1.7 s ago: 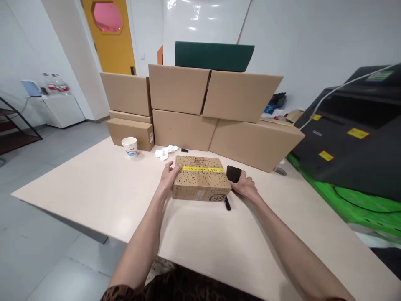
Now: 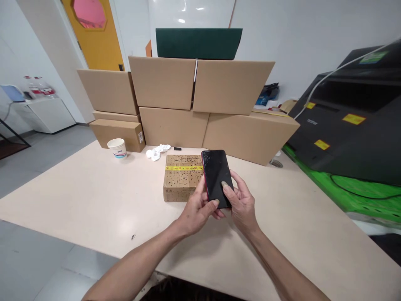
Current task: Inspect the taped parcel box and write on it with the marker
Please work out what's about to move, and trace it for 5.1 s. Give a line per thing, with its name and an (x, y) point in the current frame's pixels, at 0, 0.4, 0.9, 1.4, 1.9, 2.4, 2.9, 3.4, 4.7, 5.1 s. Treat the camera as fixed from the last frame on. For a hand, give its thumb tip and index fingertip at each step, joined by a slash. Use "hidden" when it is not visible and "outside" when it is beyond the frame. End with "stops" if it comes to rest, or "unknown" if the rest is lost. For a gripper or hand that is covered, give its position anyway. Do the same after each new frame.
small cardboard parcel with yellow tape: (187, 176) (187, 176) (187, 176) (187, 176) (187, 176) (187, 176) (187, 176) (187, 176) (196, 165) (196, 169)
smartphone with red edges: (217, 178) (211, 179) (209, 178) (209, 179) (209, 179) (237, 174) (235, 177) (234, 179) (239, 179) (239, 179)
left hand: (223, 200)/(207, 172) (221, 202)/(204, 176) (219, 200)/(206, 177) (218, 200)/(204, 178) (220, 200)/(206, 178) (216, 197)/(212, 178) (211, 193)/(207, 174) (207, 189)/(202, 172) (166, 157)/(168, 150) (169, 159)/(171, 155)
right hand: (223, 185)/(226, 170) (223, 187)/(223, 172) (220, 188)/(225, 172) (220, 187)/(225, 171) (223, 186)/(226, 173) (241, 173)/(246, 176) unknown

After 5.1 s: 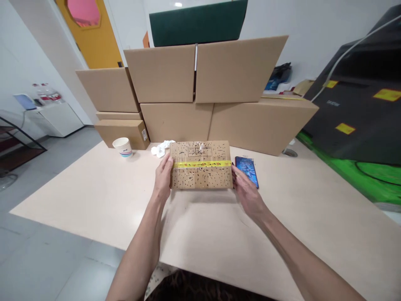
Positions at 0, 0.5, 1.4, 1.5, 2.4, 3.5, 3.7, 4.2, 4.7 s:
small cardboard parcel with yellow tape: (201, 165) (206, 163) (208, 165) (208, 165) (213, 173) (214, 160) (215, 158) (226, 158) (234, 158)
left hand: (173, 155)/(175, 150) (175, 157)/(175, 149) (173, 157)/(192, 156) (183, 161)/(197, 158) (187, 168)/(196, 156) (193, 169)/(200, 156) (220, 198)/(219, 168) (232, 214)/(237, 183) (229, 212)/(237, 184)
right hand: (236, 175)/(229, 165) (238, 174)/(232, 163) (226, 182)/(222, 169) (227, 183)/(220, 170) (242, 178)/(228, 166) (240, 178)/(231, 168) (243, 179)/(237, 165) (238, 176)/(241, 169) (249, 169)/(246, 167)

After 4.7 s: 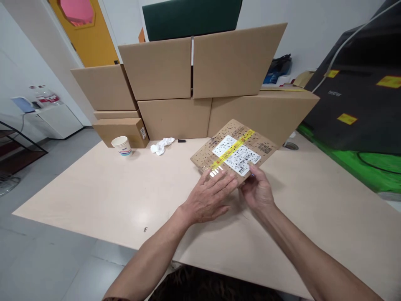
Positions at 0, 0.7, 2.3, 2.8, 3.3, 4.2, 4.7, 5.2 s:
small cardboard parcel with yellow tape: (233, 152) (216, 162) (195, 163) (206, 164) (210, 163) (216, 159) (214, 157) (208, 150)
left hand: (229, 206)/(237, 179) (199, 166)/(189, 151) (164, 151)/(175, 147) (180, 152)/(183, 152) (175, 152)/(186, 147) (193, 164)/(183, 146) (203, 170)/(195, 151) (186, 159)/(193, 158)
right hand: (249, 163)/(246, 161) (251, 159)/(236, 163) (232, 175)/(222, 163) (249, 162)/(228, 162) (255, 164)/(235, 158) (249, 170)/(247, 152) (238, 166)/(229, 158) (240, 168)/(231, 157)

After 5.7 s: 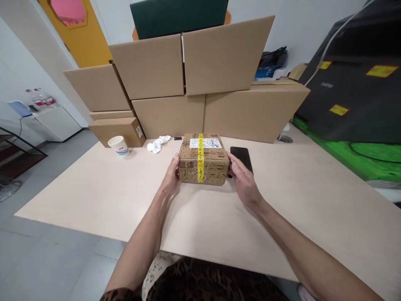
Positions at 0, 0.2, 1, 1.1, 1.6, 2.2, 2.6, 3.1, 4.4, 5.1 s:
small cardboard parcel with yellow tape: (203, 158) (202, 157) (201, 151) (200, 149) (206, 148) (197, 154) (194, 152) (197, 149) (198, 146) (211, 151)
black marker pen: (227, 160) (227, 160) (227, 160) (227, 160) (227, 160) (227, 160) (227, 160) (227, 160) (227, 159) (258, 170)
left hand: (178, 153)/(187, 152) (178, 155)/(184, 155) (171, 156)/(180, 154) (173, 158)/(179, 155) (171, 158)/(180, 144) (173, 155)/(171, 141) (191, 163)/(170, 140) (188, 163)/(178, 148) (198, 180)/(164, 146) (203, 185)/(172, 146)
right hand: (232, 162)/(224, 151) (232, 164)/(224, 151) (231, 166)/(226, 152) (231, 163)/(225, 152) (235, 160)/(224, 155) (227, 164)/(213, 165) (219, 171)/(212, 160) (208, 186)/(204, 163) (232, 175)/(222, 174) (264, 161)/(263, 163)

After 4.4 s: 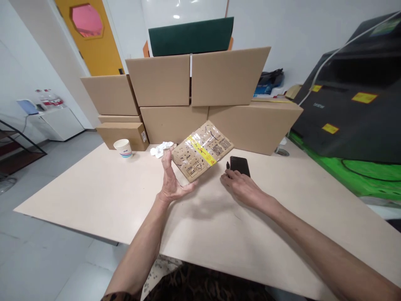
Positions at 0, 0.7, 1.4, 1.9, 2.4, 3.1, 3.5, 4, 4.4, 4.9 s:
small cardboard parcel with yellow tape: (202, 152) (214, 158) (223, 157) stops
black marker pen: (227, 167) (256, 179) (285, 168) (280, 161) (272, 165) (267, 165) (270, 166) (266, 170) (269, 170) (277, 165)
left hand: (200, 185)/(170, 151) (204, 191)/(178, 151) (211, 184)/(197, 141) (211, 180)/(199, 140) (208, 180)/(198, 142) (209, 184)/(200, 145) (209, 184)/(200, 145) (208, 183)/(199, 145) (208, 182)/(196, 145) (207, 182)/(196, 144)
right hand: (232, 183)/(222, 182) (263, 171)/(262, 173) (260, 167)/(255, 164) (244, 159)/(245, 159) (232, 164)/(234, 167) (233, 165)/(235, 171) (234, 167)/(237, 175) (232, 171)/(236, 178) (233, 170)/(237, 176) (238, 166)/(243, 173)

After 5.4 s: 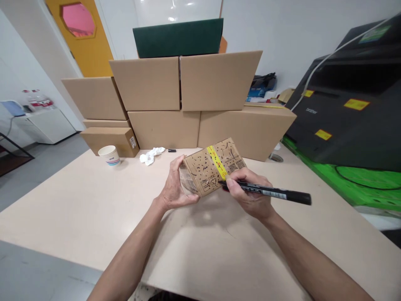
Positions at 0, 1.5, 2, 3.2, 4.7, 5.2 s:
black marker pen: (266, 191) (256, 196) (268, 189) (271, 188) (284, 195) (237, 216)
left hand: (197, 194)/(184, 156) (200, 197)/(190, 158) (201, 198)/(192, 159) (199, 196)/(189, 158) (195, 192)/(181, 155) (193, 190)/(183, 153)
right hand: (229, 178)/(232, 186) (218, 185)/(219, 190) (226, 177)/(228, 182) (232, 172)/(235, 180) (237, 178)/(240, 186) (233, 203)/(221, 203)

